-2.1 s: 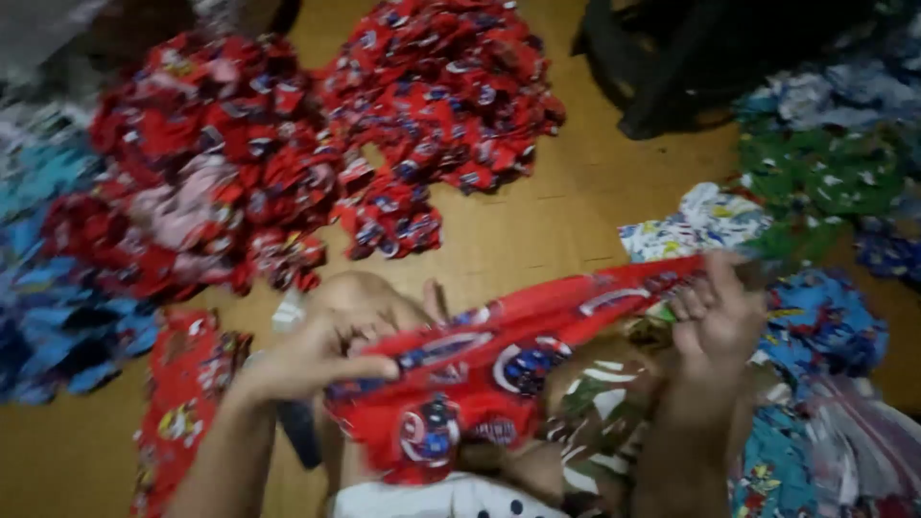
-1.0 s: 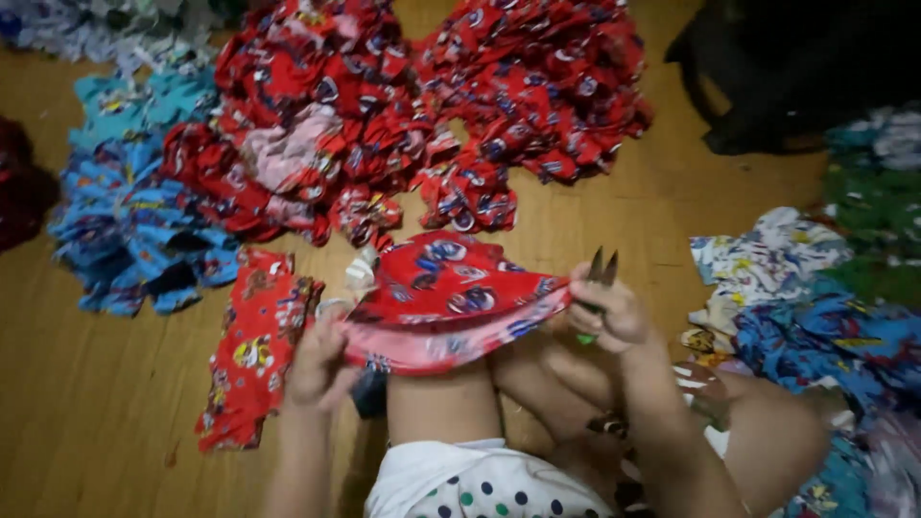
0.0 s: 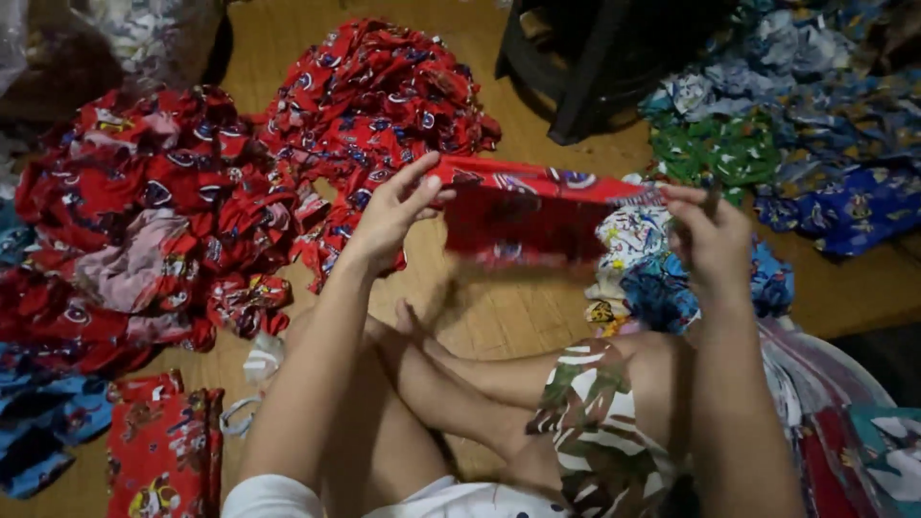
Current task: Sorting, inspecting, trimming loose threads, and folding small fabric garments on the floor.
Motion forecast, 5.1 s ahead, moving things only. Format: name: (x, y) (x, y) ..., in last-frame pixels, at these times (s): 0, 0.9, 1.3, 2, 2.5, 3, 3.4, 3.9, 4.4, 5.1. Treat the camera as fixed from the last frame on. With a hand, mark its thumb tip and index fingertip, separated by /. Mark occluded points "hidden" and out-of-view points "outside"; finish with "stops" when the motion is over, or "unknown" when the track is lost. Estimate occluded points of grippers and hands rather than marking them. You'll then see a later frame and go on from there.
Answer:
red superhero print shirt: (530, 213) (489, 285) stops
red superhero print shirt: hidden hidden hidden (431, 29) (327, 424) (325, 434) (342, 435) (341, 443) (324, 452) (302, 465)
green thread snips: (705, 206) (555, 275) (510, 296) (557, 258) (547, 271) (486, 314) (410, 366) (350, 412) (338, 410) (334, 419)
left hand: (436, 183)/(432, 158) (455, 260)/(441, 247) (436, 162)/(429, 159) outside (123, 333)/(127, 335) (201, 388)/(214, 368) (245, 370)/(258, 347) (253, 364)/(271, 341) (216, 378)/(249, 364) (205, 384)/(216, 370)
right hand: (673, 207)/(671, 193) (519, 329)/(517, 331) (510, 302)/(506, 300) (546, 259)/(553, 248) (531, 277)/(538, 267) (460, 325)/(468, 296) (392, 388)/(385, 351) (338, 445)/(323, 403) (330, 424)/(325, 399) (330, 439)/(323, 404)

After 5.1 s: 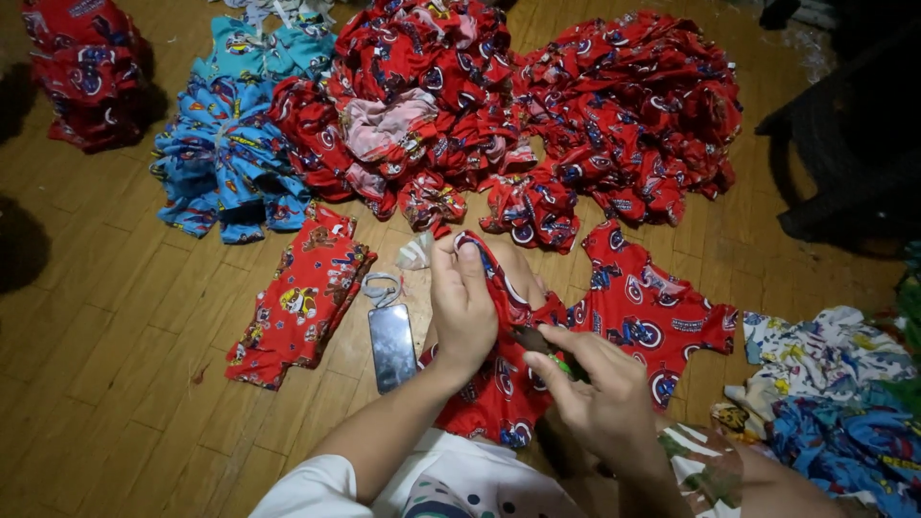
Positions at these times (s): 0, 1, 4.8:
red superhero print shirt: (499, 367) (491, 327) hidden
green thread snips: (547, 350) (644, 367) hidden
left hand: (470, 251)/(476, 245) (446, 197)/(417, 160) unknown
right hand: (534, 363)/(545, 331) (620, 377)/(630, 346) unknown

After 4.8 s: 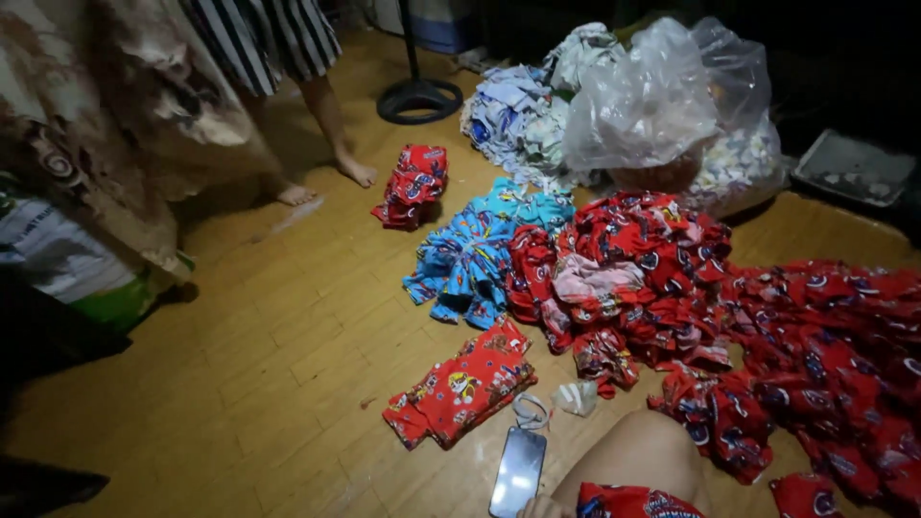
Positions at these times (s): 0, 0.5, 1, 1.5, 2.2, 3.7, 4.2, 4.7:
red superhero print shirt: (806, 498) (806, 498) (806, 498) outside outside (767, 474) (637, 443) (632, 441)
red superhero print shirt: hidden outside outside outside outside (746, 467) (645, 445) (642, 448)

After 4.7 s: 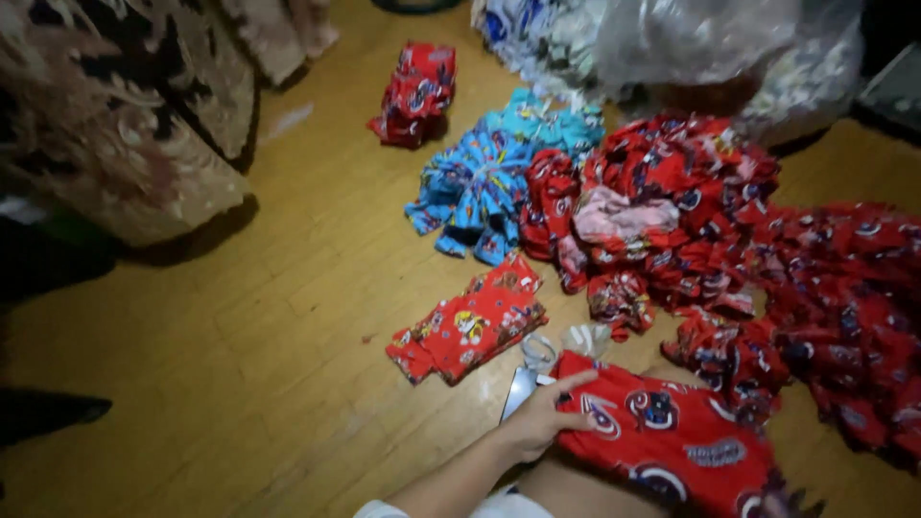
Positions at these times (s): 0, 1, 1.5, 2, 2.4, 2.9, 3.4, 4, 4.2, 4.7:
red superhero print shirt: (662, 435) (458, 323) (485, 335) stops
red superhero print shirt: (665, 429) (462, 327) (487, 339) stops
red superhero print shorts: (727, 360) (727, 360) (727, 360) (744, 393) outside (680, 496) (680, 496) (680, 496) (680, 496) outside
left hand: (585, 425)/(597, 373) (444, 362)/(411, 338) (488, 356)/(486, 340) (768, 383)/(738, 369) (904, 465)/outside (616, 402)/(637, 392) (754, 316)/(761, 311) (801, 393)/(805, 388) (765, 450)/(769, 443) outside/(804, 513)

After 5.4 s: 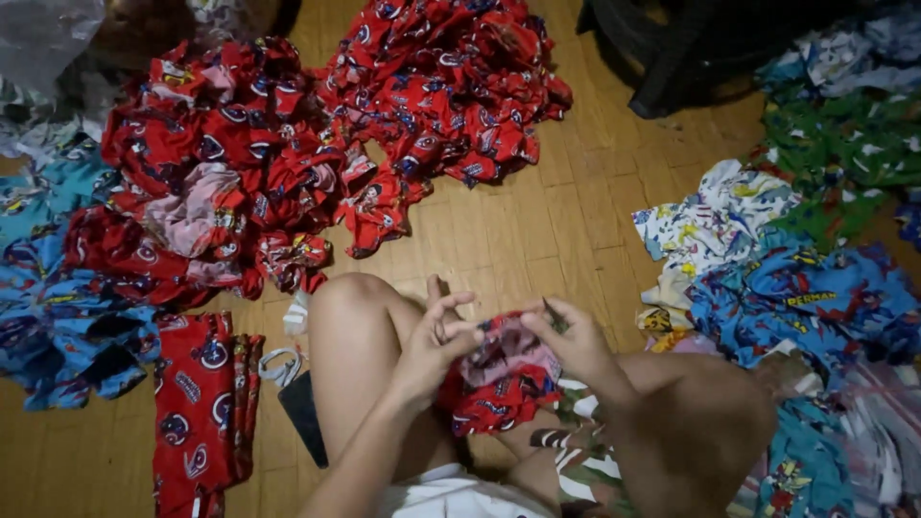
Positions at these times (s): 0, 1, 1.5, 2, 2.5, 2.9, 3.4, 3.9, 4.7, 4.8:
red superhero print shorts: (499, 374) (505, 374) (484, 372) (491, 375) (494, 366) (501, 366) (399, 412) (381, 397) (494, 369) (531, 343)
green thread snips: (554, 318) (559, 316) (529, 365) (532, 336) (543, 325) (550, 333) (595, 287) (566, 296) (580, 324) (615, 316)
left hand: (480, 337)/(469, 299) (486, 336)/(470, 304) (449, 303)/(452, 290) (474, 318)/(447, 287) (480, 320)/(450, 287) (499, 323)/(472, 288) (228, 416)/(212, 354) (330, 352)/(332, 344) (530, 315)/(523, 300) (514, 290)/(515, 275)
right hand: (520, 325)/(526, 306) (523, 332)/(540, 295) (513, 350)/(511, 346) (506, 341)/(513, 314) (516, 333)/(525, 306) (522, 333)/(526, 315) (594, 300)/(597, 285) (561, 306)/(571, 294) (540, 327)/(553, 316) (571, 317)/(581, 311)

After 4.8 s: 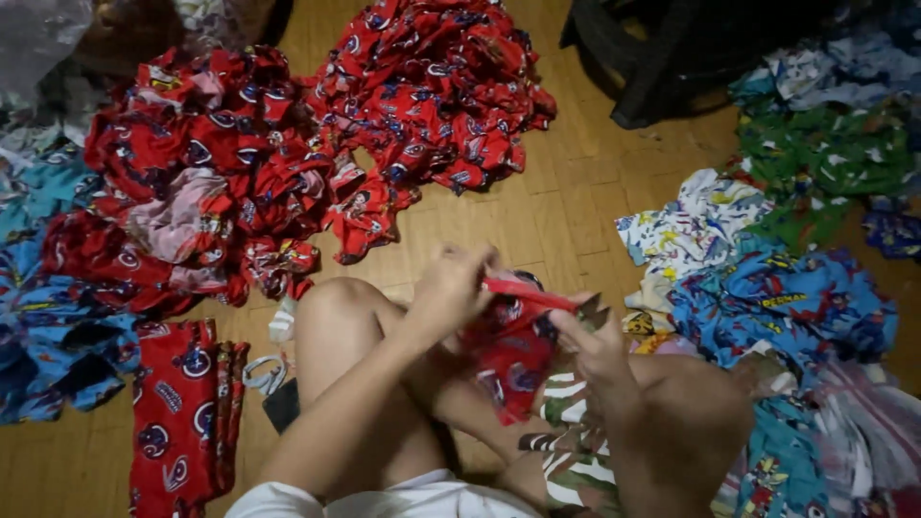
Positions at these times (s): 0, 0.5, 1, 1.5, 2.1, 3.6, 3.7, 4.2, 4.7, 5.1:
red superhero print shorts: (514, 342) (512, 338) (491, 325) (469, 309) (480, 315) stops
green thread snips: (591, 312) (592, 302) (552, 303) (542, 310) stops
left hand: (494, 291)/(494, 276) (476, 305)/(473, 290) (462, 293)/(474, 287) (497, 308)/(465, 290) (510, 318)/(486, 297) (502, 320)/(475, 296) (503, 320)/(477, 299) (497, 319)/(478, 300) (500, 322)/(476, 297) (500, 321)/(472, 290)
right hand: (550, 315)/(560, 309) (559, 306)/(563, 291) (526, 302)/(528, 302) (517, 314)/(524, 282) (516, 328)/(520, 308) (516, 322)/(524, 299) stops

